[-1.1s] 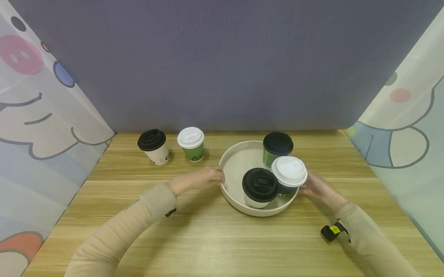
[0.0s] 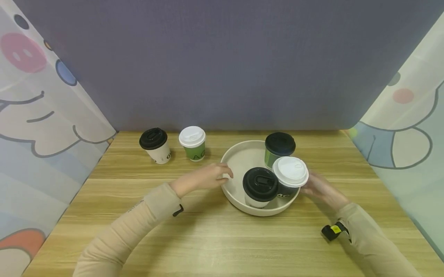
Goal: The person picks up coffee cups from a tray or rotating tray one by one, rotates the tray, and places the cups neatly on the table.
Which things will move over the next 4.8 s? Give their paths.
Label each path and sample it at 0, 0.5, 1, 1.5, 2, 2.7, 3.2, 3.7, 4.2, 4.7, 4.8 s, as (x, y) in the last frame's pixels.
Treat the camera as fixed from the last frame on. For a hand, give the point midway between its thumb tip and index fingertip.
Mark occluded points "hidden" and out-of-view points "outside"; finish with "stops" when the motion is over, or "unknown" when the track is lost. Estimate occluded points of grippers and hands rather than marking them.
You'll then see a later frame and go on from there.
white cup with black lid: (260, 188) (260, 188) (260, 188) (260, 188) (260, 188) (262, 189) (262, 189) (262, 188) (258, 183) (251, 175) (248, 173)
left hand: (229, 181) (239, 175) (249, 173) (262, 177) (272, 186) (276, 195) (275, 195) (274, 194) (269, 189) (260, 178) (257, 176)

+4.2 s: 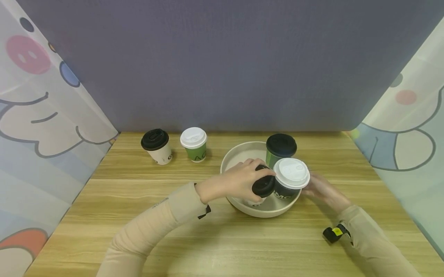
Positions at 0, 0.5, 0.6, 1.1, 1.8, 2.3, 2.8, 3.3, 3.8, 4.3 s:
white cup with black lid: (259, 185) (251, 176) (248, 174) (232, 166) (205, 161) (185, 162) (169, 163) (159, 166) (153, 168) (149, 170)
left hand: (270, 190) (261, 179) (258, 178) (240, 167) (210, 159) (187, 158) (170, 157) (157, 160) (151, 161) (148, 162)

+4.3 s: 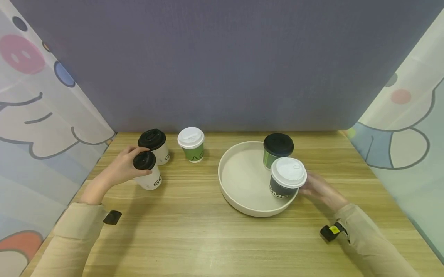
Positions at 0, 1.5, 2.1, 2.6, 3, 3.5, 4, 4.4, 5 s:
left hand: (145, 162) (143, 165) (143, 165) (152, 156) (176, 160) (204, 165) (226, 174) (243, 181) (259, 194)

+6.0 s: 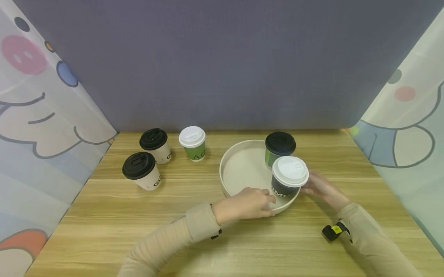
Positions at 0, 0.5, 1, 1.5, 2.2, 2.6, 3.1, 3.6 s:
black cup with white lid: (289, 177) (289, 177) (289, 177) (289, 178) (285, 182) (282, 186) (278, 188) (273, 188)
green cup with black lid: (280, 148) (280, 148) (280, 148) (280, 149) (285, 153) (288, 157) (290, 161) (291, 165)
left hand: (276, 213) (275, 215) (272, 217) (270, 215) (260, 217) (250, 214) (241, 209) (233, 204)

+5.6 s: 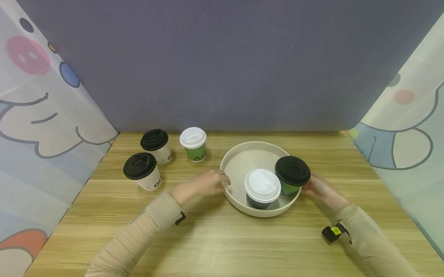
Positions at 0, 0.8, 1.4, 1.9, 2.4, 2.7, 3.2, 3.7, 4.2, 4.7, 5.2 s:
black cup with white lid: (262, 189) (262, 189) (262, 189) (262, 189) (262, 189) (263, 189) (263, 190) (263, 190) (263, 190) (264, 187) (257, 178)
left hand: (226, 191) (236, 180) (248, 176) (259, 177) (272, 186) (277, 190) (280, 197) (279, 198) (278, 199) (277, 196) (271, 183)

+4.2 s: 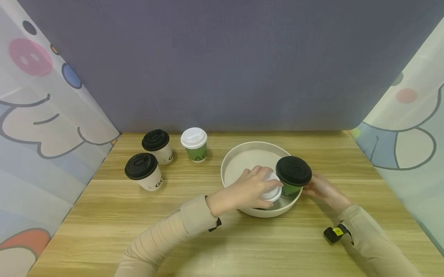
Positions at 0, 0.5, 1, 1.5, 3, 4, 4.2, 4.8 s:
black cup with white lid: (264, 190) (264, 187) (257, 178) (242, 169) (195, 167) (187, 170) stops
left hand: (278, 199) (277, 196) (271, 183) (254, 173) (202, 165) (194, 168) stops

